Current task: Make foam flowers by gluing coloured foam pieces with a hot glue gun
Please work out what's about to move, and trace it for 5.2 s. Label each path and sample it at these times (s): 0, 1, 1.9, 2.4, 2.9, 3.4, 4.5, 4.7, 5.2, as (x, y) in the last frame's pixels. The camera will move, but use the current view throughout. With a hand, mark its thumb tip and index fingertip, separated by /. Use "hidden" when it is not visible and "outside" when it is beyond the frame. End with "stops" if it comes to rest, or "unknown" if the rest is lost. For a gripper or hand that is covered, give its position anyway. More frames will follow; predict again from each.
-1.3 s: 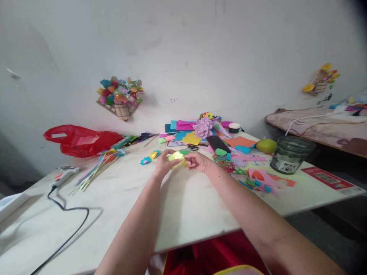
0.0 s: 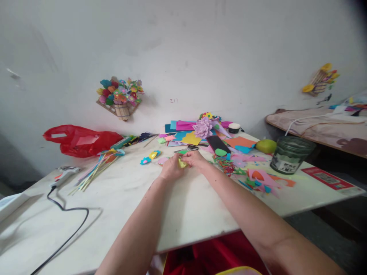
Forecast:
flat pink foam flower: (163, 160) (163, 160) (163, 160) (163, 160) (163, 160) (163, 160) (163, 160) (162, 159) (159, 153)

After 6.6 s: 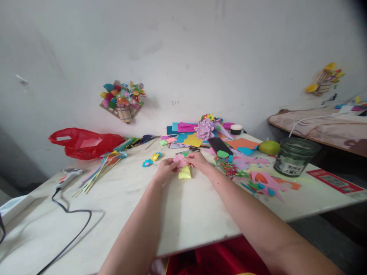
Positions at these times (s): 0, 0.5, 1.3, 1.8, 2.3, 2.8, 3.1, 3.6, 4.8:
neon yellow clay packet: (185, 173) (185, 173) (184, 172) (181, 170) (183, 158) (180, 158) (178, 158) (177, 160) (176, 161)
flat pink foam flower: (180, 160) (176, 156) (177, 157) (172, 160) (171, 165) hidden hidden hidden hidden
left hand: (180, 161)/(180, 165) (177, 159)/(178, 160) (173, 157)/(174, 152) (170, 156)/(170, 154) (170, 160)/(169, 158) (183, 165)/(175, 151) (181, 163)/(176, 151) (181, 164)/(177, 153) (178, 166)/(180, 155)
right hand: (184, 159)/(186, 162) (185, 167)/(187, 164) (185, 170)/(185, 165) (185, 163)/(188, 164) (189, 156)/(190, 156) (185, 156)/(187, 158) (183, 158)/(183, 159) (183, 163)/(179, 159) (177, 167)/(179, 165)

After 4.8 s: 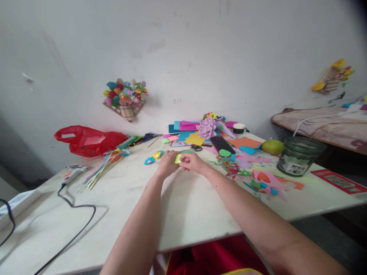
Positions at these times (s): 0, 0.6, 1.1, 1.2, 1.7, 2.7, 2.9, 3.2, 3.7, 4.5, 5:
neon yellow clay packet: (178, 159) (181, 159) (180, 159) (180, 159) (180, 159) (181, 160) (180, 157) (179, 158) (193, 165) (186, 167) (186, 167)
left hand: (180, 164)/(182, 154) (184, 164)/(184, 156) (182, 163)/(180, 155) (181, 162)/(179, 155) (183, 163)/(181, 155) (185, 165)/(183, 158) (184, 162)/(178, 153) (186, 162)/(178, 154) (196, 170)/(193, 160) (173, 156)/(170, 158) (163, 162)/(161, 168)
right hand: (179, 165)/(181, 163) (182, 162)/(185, 164) (187, 155)/(189, 157) (186, 155)/(189, 157) (184, 160)/(185, 163) (187, 158)/(187, 160) (190, 152)/(192, 155) (192, 151)/(194, 150) (193, 149)/(194, 150) (194, 150)/(191, 149) (186, 153)/(187, 157)

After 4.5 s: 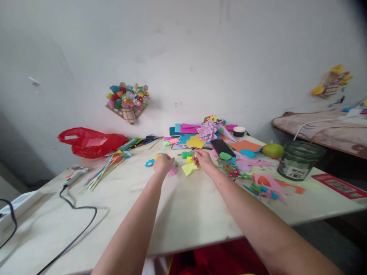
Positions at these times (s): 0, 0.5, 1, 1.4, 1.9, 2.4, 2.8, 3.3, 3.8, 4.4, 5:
left hand: (174, 158)/(171, 161) (164, 164)/(162, 170) (168, 163)/(163, 172) (171, 170)/(165, 172) (169, 167)/(165, 170) (171, 167)/(167, 164) (171, 165)/(167, 167) stops
right hand: (194, 152)/(192, 152) (187, 155)/(188, 159) (186, 158)/(185, 158) (185, 157)/(188, 160) (188, 155)/(188, 157) (187, 155)/(187, 162) (186, 157)/(183, 158) (183, 161)/(185, 163) (184, 159)/(185, 162) (184, 158)/(187, 163) (185, 159)/(184, 161)

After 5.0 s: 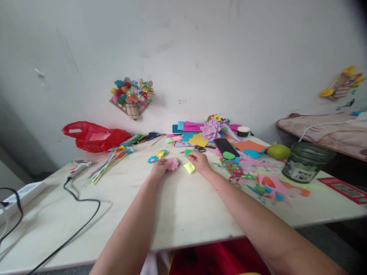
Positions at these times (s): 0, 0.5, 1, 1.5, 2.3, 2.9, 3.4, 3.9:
flat pink foam flower: (173, 164) (175, 163) (180, 164) (183, 164) (183, 162) (183, 162) (183, 161) (182, 159)
left hand: (174, 162)/(171, 164) (176, 161)/(174, 164) (180, 161)/(181, 163) (181, 163)/(182, 163) (181, 161)/(184, 159) (181, 161)/(181, 161) stops
right hand: (188, 156)/(187, 158) (187, 156)/(187, 159) (183, 159)/(183, 160) (182, 161)/(181, 160) (186, 155)/(184, 152) (185, 158)/(186, 161) (186, 158)/(182, 153) (185, 159)/(184, 159)

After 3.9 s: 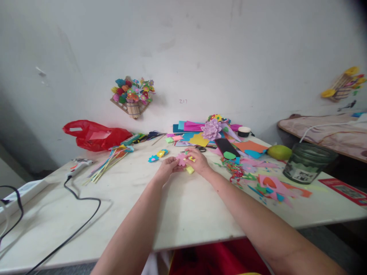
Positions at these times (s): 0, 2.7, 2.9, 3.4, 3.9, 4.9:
flat pink foam flower: (182, 159) (174, 165) stops
white hot glue gun: (80, 166) (65, 172) (66, 173) hidden hidden (181, 135)
left hand: (181, 160)/(180, 162) (94, 176)/(94, 172) (87, 175)/(92, 173) unknown
right hand: (186, 159)/(185, 158) (98, 199)/(93, 195) (103, 200)/(94, 197) (113, 203)/(99, 205) (117, 201)/(105, 201) (178, 145)/(178, 142)

